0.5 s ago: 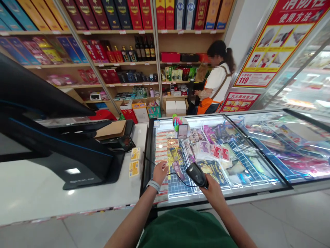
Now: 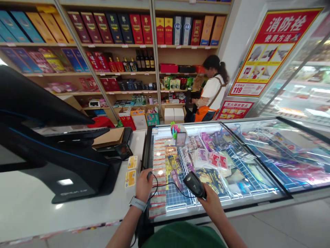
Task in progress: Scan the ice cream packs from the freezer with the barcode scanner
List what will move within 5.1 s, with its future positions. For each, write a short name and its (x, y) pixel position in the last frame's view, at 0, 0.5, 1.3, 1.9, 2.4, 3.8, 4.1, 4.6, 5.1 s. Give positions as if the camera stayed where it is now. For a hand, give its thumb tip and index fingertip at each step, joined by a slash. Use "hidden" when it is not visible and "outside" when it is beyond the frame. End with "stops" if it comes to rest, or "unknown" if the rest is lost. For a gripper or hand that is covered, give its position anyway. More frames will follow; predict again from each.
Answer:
small yellow-label pack: (130, 178) (132, 176) (129, 176) (130, 175) (131, 175) (142, 169) (145, 168) (149, 167) (154, 164)
left hand: (151, 174)/(153, 169) (137, 177)/(126, 170) (133, 180)/(124, 178) (127, 182)/(123, 174) (127, 182)/(124, 180) (138, 176)/(137, 172) (142, 175)/(140, 173) (145, 175)/(144, 172) (151, 172)/(149, 168)

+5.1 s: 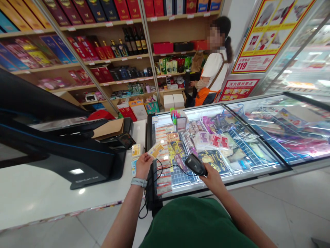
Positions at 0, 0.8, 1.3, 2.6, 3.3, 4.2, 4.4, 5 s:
small yellow-label pack: (156, 149) (163, 147) (165, 145) stops
left hand: (153, 157)/(151, 154) (159, 155)/(155, 150) (160, 153)/(158, 149) stops

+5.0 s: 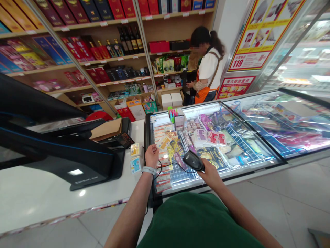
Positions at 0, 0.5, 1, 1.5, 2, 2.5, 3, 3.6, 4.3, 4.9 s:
black barcode scanner: (193, 161) (193, 161) (193, 161) (193, 160) (193, 160) (192, 160) (193, 160) (200, 161) (215, 167) (213, 166)
small yellow-label pack: (165, 143) (165, 143) (165, 142) (165, 142) (165, 142) (166, 142) (171, 140) (199, 135) (214, 138) (214, 137)
left hand: (159, 149)/(157, 146) (159, 149)/(157, 146) (159, 149)/(158, 146) (160, 149)/(158, 146) (160, 149)/(158, 146) (160, 149)/(158, 146) (167, 146)/(164, 143) (197, 142)/(193, 141) (214, 145)/(211, 144) (211, 146)/(209, 148)
right hand: (199, 170)/(197, 164) (199, 169)/(197, 164) (199, 169)/(197, 164) (199, 169)/(197, 162) (198, 169)/(197, 163) (199, 169)/(197, 163) (199, 169)/(197, 164) (205, 170)/(204, 163) (219, 177)/(218, 171) (218, 176)/(216, 170)

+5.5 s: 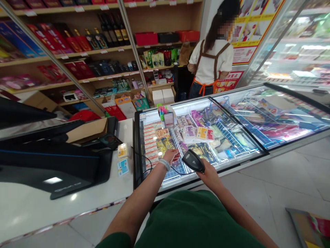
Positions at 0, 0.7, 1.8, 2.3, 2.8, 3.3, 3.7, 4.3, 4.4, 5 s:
black barcode scanner: (193, 161) (185, 160) (180, 158) stops
small blue-label pack: (123, 167) (123, 167) hidden hidden (122, 166) (118, 168) (120, 165) (118, 166) (117, 165) (127, 157)
left hand: (180, 150)/(179, 151) (158, 158)/(157, 157) unknown
right hand: (198, 170)/(197, 164) (191, 168)/(189, 163) (185, 166)/(184, 162) stops

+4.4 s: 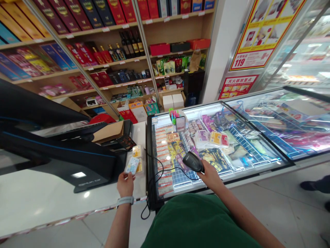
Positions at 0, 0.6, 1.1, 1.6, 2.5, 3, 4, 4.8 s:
small blue-label pack: (133, 165) (142, 158) (149, 156) (152, 154) (159, 152) (160, 151) (165, 147) (166, 146)
left hand: (131, 172)/(129, 173) (139, 166)/(137, 165) (146, 163)/(142, 159) (150, 161)/(144, 154) (157, 160)/(152, 153) (159, 159)/(153, 151) (163, 154)/(157, 148) (164, 153)/(158, 149)

